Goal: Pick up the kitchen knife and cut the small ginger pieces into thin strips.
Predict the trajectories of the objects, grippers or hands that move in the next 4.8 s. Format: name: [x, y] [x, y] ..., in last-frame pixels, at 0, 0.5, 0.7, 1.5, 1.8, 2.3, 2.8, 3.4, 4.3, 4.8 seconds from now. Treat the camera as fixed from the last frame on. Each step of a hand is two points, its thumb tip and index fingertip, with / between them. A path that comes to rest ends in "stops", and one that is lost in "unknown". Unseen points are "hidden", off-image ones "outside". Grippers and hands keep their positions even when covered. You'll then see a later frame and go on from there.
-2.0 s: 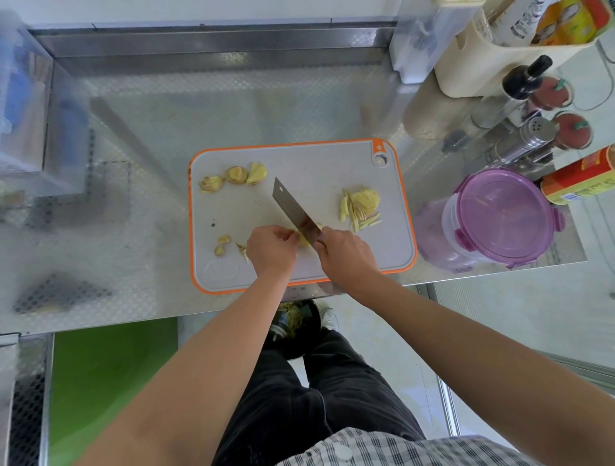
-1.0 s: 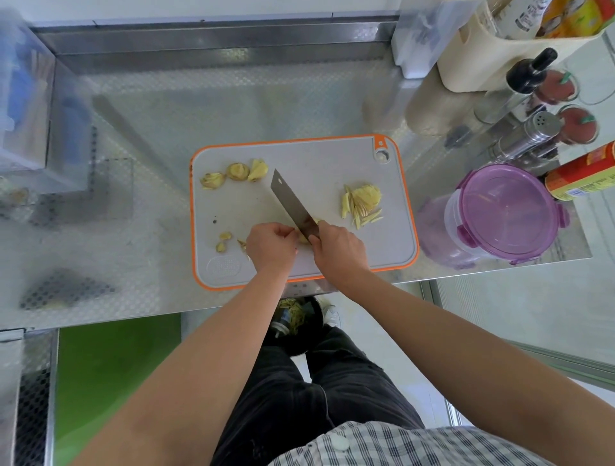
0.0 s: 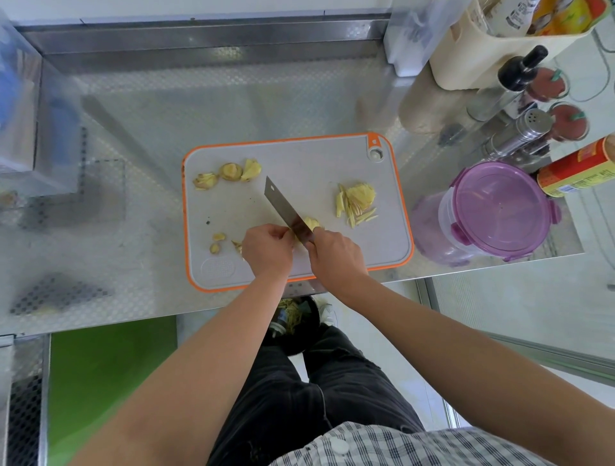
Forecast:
kitchen knife with black handle: [299, 226] [300, 223] [301, 225] [304, 222] [301, 221] [306, 219] [303, 222] [302, 220] [295, 237] [333, 214]
peeled yellow ginger piece: [304, 230] [296, 236] [296, 238] [296, 232] [295, 232] [298, 230] [297, 231] [296, 231] [314, 224] [345, 201]
left hand: [291, 230]/[293, 231] [290, 231]/[290, 234] [291, 231]/[292, 233] [292, 232]/[295, 228] [290, 232]/[293, 228] [292, 226]/[293, 228] [293, 227]/[295, 228] [286, 228]/[290, 229] [265, 226]/[265, 225] [287, 218]/[289, 215]
right hand: [311, 237]/[317, 242] [312, 236]/[321, 245] [313, 239]/[321, 246] [314, 234]/[323, 242] [314, 234]/[321, 240] [319, 233]/[329, 240] [314, 233]/[320, 237] [315, 231]/[323, 236] [308, 245]/[317, 253] [341, 226]/[348, 235]

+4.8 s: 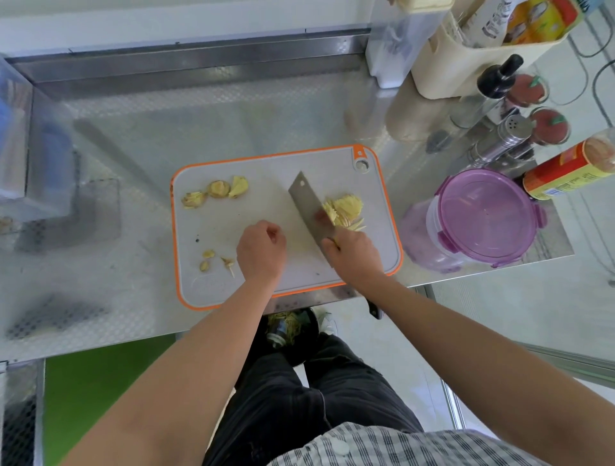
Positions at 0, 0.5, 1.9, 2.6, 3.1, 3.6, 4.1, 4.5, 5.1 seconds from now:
kitchen knife with black handle: [321, 226] [334, 204] [300, 241] [291, 238] [287, 231] [289, 229] [283, 228] [284, 233] [284, 234]
pale yellow ginger wedge: [238, 186] [240, 180] [272, 235] stops
left hand: [275, 232]/[278, 228] [246, 194]/[232, 181] [273, 242]/[269, 234] [267, 248]/[269, 248] [266, 250]/[269, 246] [266, 247]/[267, 248] stops
right hand: [328, 238]/[336, 246] [337, 211]/[346, 222] [310, 252]/[322, 259] [307, 245]/[310, 247] [300, 240]/[308, 247] [302, 240]/[313, 248] [294, 240]/[304, 245] stops

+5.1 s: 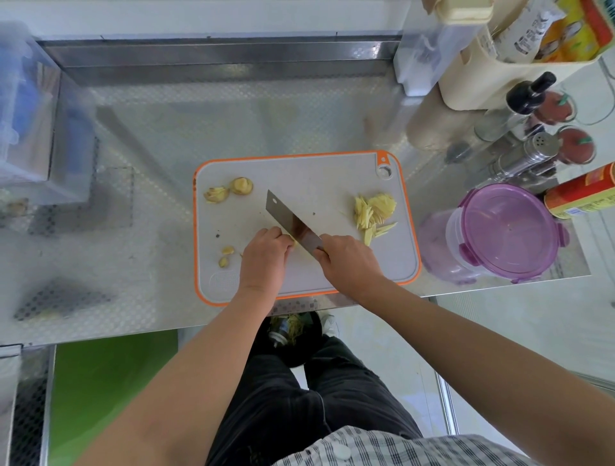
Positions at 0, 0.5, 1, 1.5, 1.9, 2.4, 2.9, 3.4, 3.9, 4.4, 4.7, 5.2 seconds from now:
pale yellow ginger wedge: [292, 240] [289, 237] [288, 236] [291, 238] [290, 240] [287, 238] [298, 230] stops
right hand: [318, 245]/[327, 252] [318, 247]/[330, 255] [315, 245]/[325, 254] [312, 246]/[319, 251] [316, 246]/[325, 254] [311, 245]/[321, 253] [307, 247]/[315, 253] [310, 247]/[319, 253] [308, 249]/[318, 256] stops

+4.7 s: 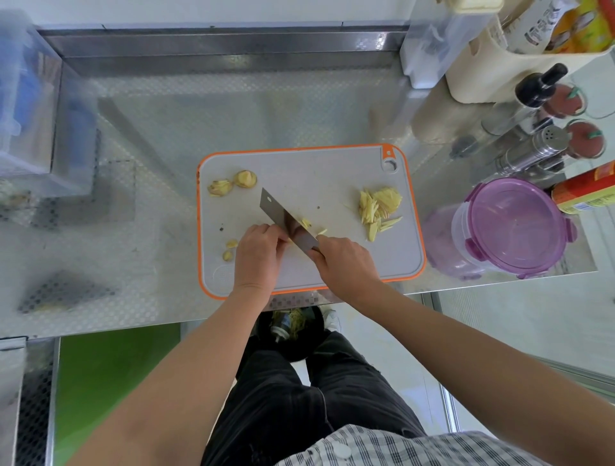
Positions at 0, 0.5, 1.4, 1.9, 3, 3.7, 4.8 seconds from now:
kitchen knife with black handle: [301, 236] [301, 237] [299, 237] [298, 233] [295, 233] [320, 229] [329, 207]
pale yellow ginger wedge: [306, 225] [305, 224] [304, 224] [306, 224] [306, 224] hidden [348, 195]
round ginger chunk: [245, 179] [245, 179] [245, 179] [245, 179] [245, 179] [245, 179] [280, 191]
left hand: [280, 248]/[281, 244] [278, 245]/[282, 242] [276, 248]/[281, 246] [277, 246]/[281, 245] [276, 248]/[279, 247] [267, 244]/[271, 240] [271, 209]/[272, 194]
right hand: [312, 247]/[324, 253] [313, 246]/[321, 252] [311, 247]/[319, 251] [309, 246]/[319, 254] [304, 243]/[314, 248] [329, 239]/[339, 249] [336, 218]/[346, 228]

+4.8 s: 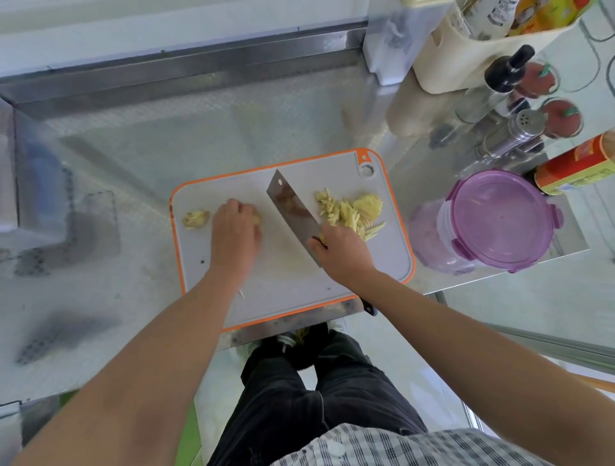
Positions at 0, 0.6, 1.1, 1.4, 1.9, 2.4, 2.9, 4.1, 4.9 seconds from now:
kitchen knife with black handle: [307, 227] [301, 252] [296, 255] [296, 254] [289, 243] [293, 245] [285, 250] stops
round ginger chunk: [256, 216] [282, 263] stops
left hand: [249, 233]/[248, 217] [276, 279]/[275, 266] [275, 277]/[277, 272] stops
right hand: [316, 237]/[327, 245] [312, 264]/[322, 267] [309, 264]/[317, 263] [310, 263]/[316, 265] [301, 254]/[310, 259] [303, 258]/[312, 263] [298, 261]/[304, 261] [303, 264]/[312, 269] [298, 262]/[307, 265]

